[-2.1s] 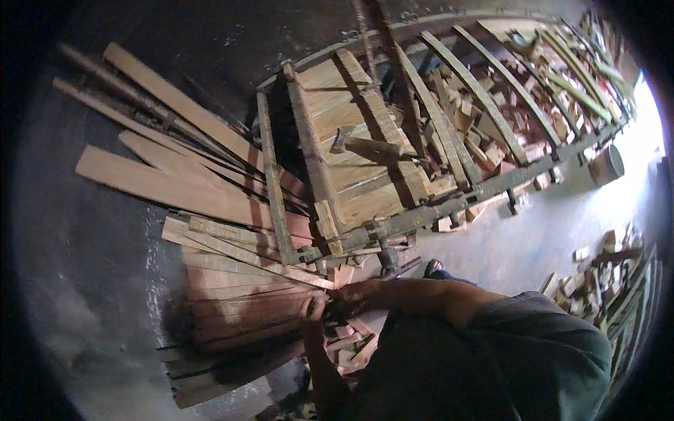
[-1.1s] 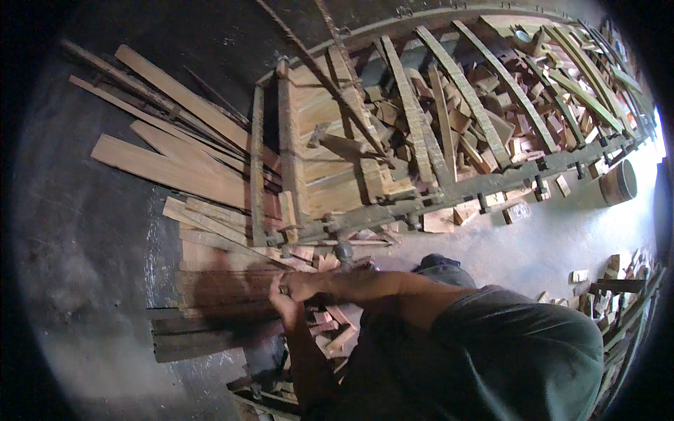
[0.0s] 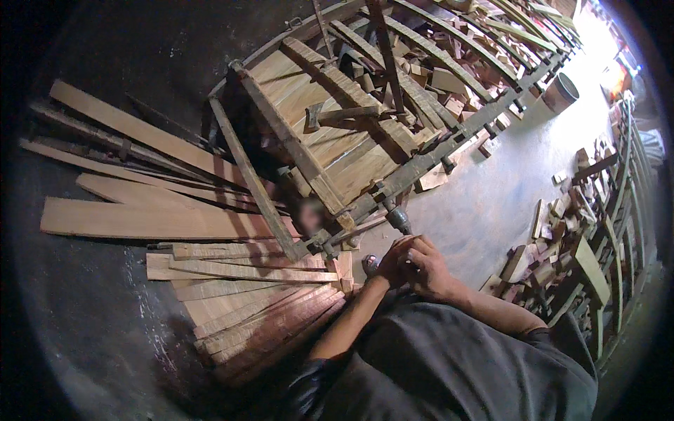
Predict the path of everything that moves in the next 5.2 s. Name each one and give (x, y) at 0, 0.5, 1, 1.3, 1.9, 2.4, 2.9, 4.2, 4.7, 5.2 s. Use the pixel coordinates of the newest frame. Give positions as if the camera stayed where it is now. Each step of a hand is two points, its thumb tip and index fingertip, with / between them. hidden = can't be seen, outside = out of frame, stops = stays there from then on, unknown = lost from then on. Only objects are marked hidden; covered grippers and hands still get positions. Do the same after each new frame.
metal T-handle socket wrench: (409, 238) (409, 233) (409, 229) (411, 224) (421, 211) (427, 203) (429, 202) (417, 255) (391, 262) (404, 258)
left hand: (416, 263)/(418, 240) (406, 271)/(411, 253) (399, 276)/(411, 263) (409, 269)/(422, 258) (430, 258)/(439, 249) (447, 247)/(451, 239) (456, 232)/(454, 224) (436, 258)/(427, 255) (340, 284)/(345, 277) (367, 286)/(359, 279)
right hand: (407, 270)/(404, 261) (390, 260)/(392, 250) (388, 252)/(391, 238) (392, 244)/(395, 234) (428, 213)/(431, 206) (453, 200)/(451, 193) (459, 200)/(453, 190) (419, 242)/(415, 243) (418, 235)/(418, 235) (424, 236)/(428, 233)

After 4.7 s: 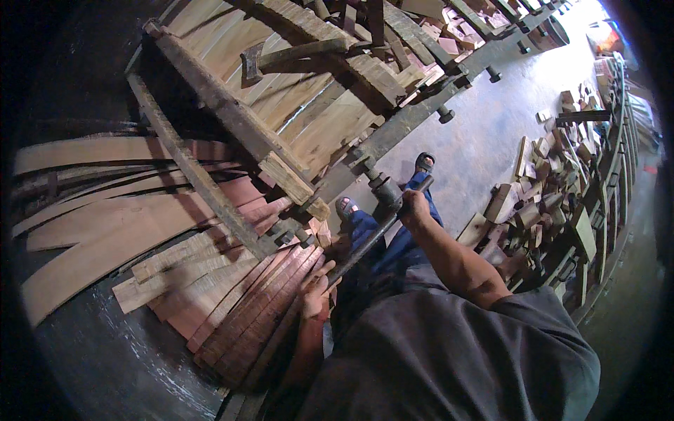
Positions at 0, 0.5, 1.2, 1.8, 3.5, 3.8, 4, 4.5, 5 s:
metal T-handle socket wrench: (377, 235) (389, 219) (399, 214) (394, 213) (364, 219) (364, 223) (361, 220) (370, 224) (424, 185)
left hand: (325, 278)/(328, 266) (351, 254)/(340, 246) (374, 237)/(368, 232) (361, 226)/(359, 230) (328, 265)/(319, 261) (324, 271)/(313, 268) (326, 269)/(315, 265) (337, 271)/(327, 268) (378, 218)/(367, 208)
right hand: (402, 192)/(401, 192) (410, 193)/(414, 190) (406, 203)/(413, 194) (402, 203)/(410, 198) (403, 199)/(395, 198) (403, 183)/(393, 182) (394, 183)/(389, 187) (391, 195)/(381, 197) (454, 162)/(448, 162)

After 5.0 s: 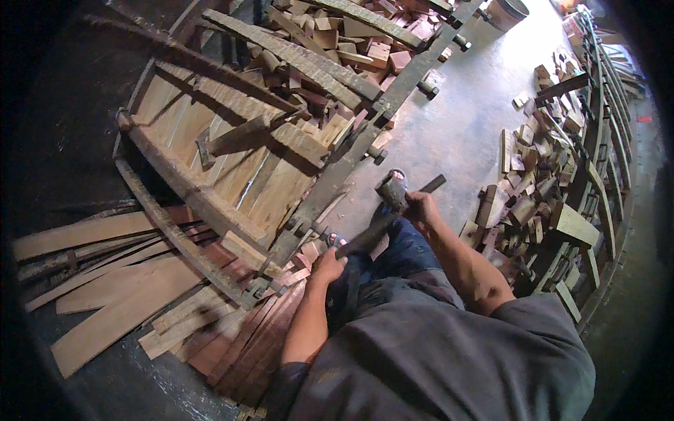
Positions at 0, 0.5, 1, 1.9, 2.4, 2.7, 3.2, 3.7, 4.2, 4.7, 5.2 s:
metal T-handle socket wrench: (383, 222) (394, 203) (406, 198) (400, 206) (398, 195) (421, 150) (447, 138) (426, 153) (422, 172) (411, 172) (404, 174)
left hand: (345, 260)/(336, 250) (372, 243)/(360, 237) (384, 215)/(381, 210) (376, 253)/(365, 251) (399, 241)/(383, 235) (476, 171)/(463, 160) (482, 96)/(473, 87) (229, 232)/(212, 235) (222, 234)/(213, 241) stops
right hand: (408, 195)/(403, 195) (407, 173)/(408, 173) (410, 185)/(413, 178) (403, 206)/(398, 189) (386, 249)/(381, 249) (434, 216)/(419, 210) (473, 106)/(466, 105) (469, 94)/(463, 87) (460, 104)/(457, 98) (426, 149)/(418, 145) (409, 166)/(409, 164)

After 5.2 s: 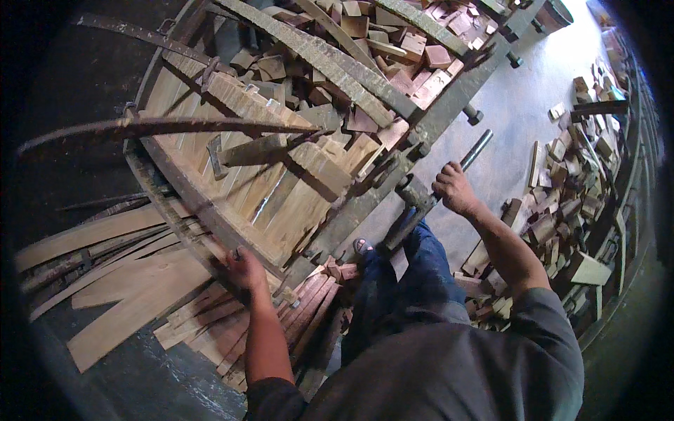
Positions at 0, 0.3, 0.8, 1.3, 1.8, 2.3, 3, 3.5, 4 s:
metal T-handle socket wrench: (432, 200) (431, 200) (433, 188) (450, 204) (401, 250) (425, 254) (423, 222) (422, 219) (430, 215)
left hand: (238, 249)/(233, 251) (241, 244)/(235, 245) (238, 241)/(233, 242) (240, 244)/(235, 246) (238, 244)/(225, 246) (396, 305)/(389, 300) (391, 270)/(379, 267) (392, 241)/(384, 238) (401, 233)/(393, 231)
right hand: (438, 191)/(439, 190) (439, 187)/(441, 186) (450, 155)/(447, 162) (461, 172)/(463, 182) (409, 248)/(406, 243) (419, 260)/(417, 246) (429, 203)/(420, 206) (421, 215)/(420, 193) (414, 216)/(421, 189)

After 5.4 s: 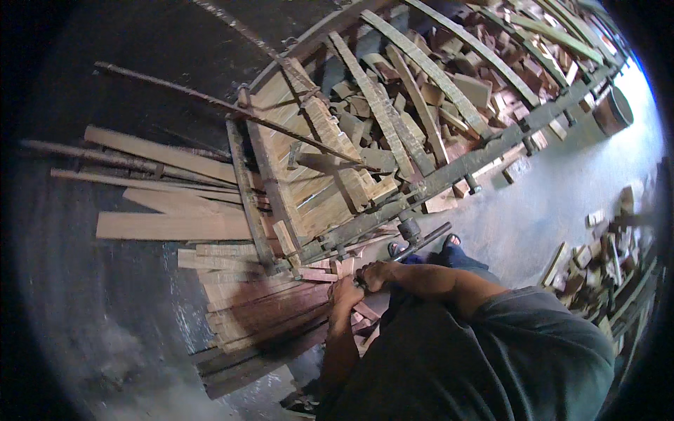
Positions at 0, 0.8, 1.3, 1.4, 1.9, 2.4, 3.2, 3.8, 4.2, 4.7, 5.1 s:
metal T-handle socket wrench: (402, 254) (405, 249) (413, 246) (415, 248) (407, 252) (408, 250) (400, 280) (371, 291) (381, 293) (365, 294) (354, 291)
left hand: (359, 288)/(354, 280) (333, 288)/(341, 280) (339, 278)/(349, 265) (350, 278)/(356, 268) (402, 265)/(402, 249) (402, 266)/(404, 268) (363, 315)/(363, 306) (339, 308)/(339, 302) (357, 300)/(356, 292) (336, 315)/(336, 311) (319, 310)/(316, 308)
right hand: (369, 290)/(362, 279) (358, 300)/(345, 294) (368, 297)/(344, 291) (379, 295)/(355, 289) (414, 243)/(405, 240) (413, 244)/(405, 245) (427, 247)/(425, 251) (378, 280)/(382, 280) (378, 285)/(379, 282) (380, 280)/(379, 278) (372, 288)/(374, 286)

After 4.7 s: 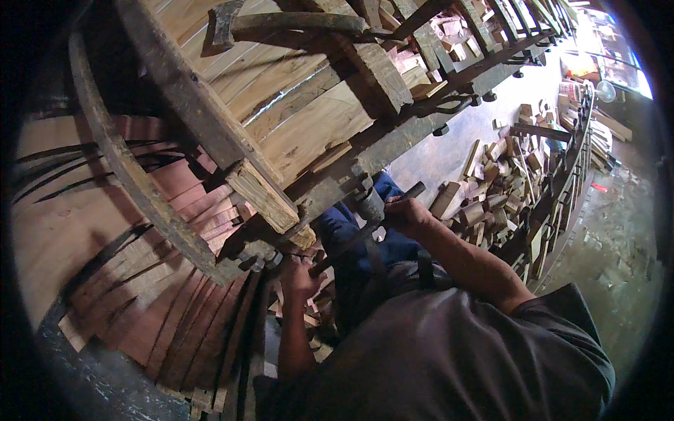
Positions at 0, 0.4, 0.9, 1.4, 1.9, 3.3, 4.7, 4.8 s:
metal T-handle socket wrench: (363, 232) (352, 234) (354, 229) (359, 220) (370, 233) (420, 258) (358, 219) (359, 219)
left hand: (327, 274)/(317, 269) (317, 282)/(306, 282) (287, 284)/(282, 284) (272, 290)/(272, 275) (343, 326)/(349, 311) (454, 298)/(447, 311) (312, 242)/(301, 231) (316, 236)/(305, 227)
right hand: (389, 207)/(385, 204) (373, 220)/(370, 216) (309, 288)/(303, 285) (302, 289)/(288, 285) (357, 302)/(344, 299) (400, 223)/(390, 221) (376, 215)/(375, 213) (380, 214)/(378, 211)

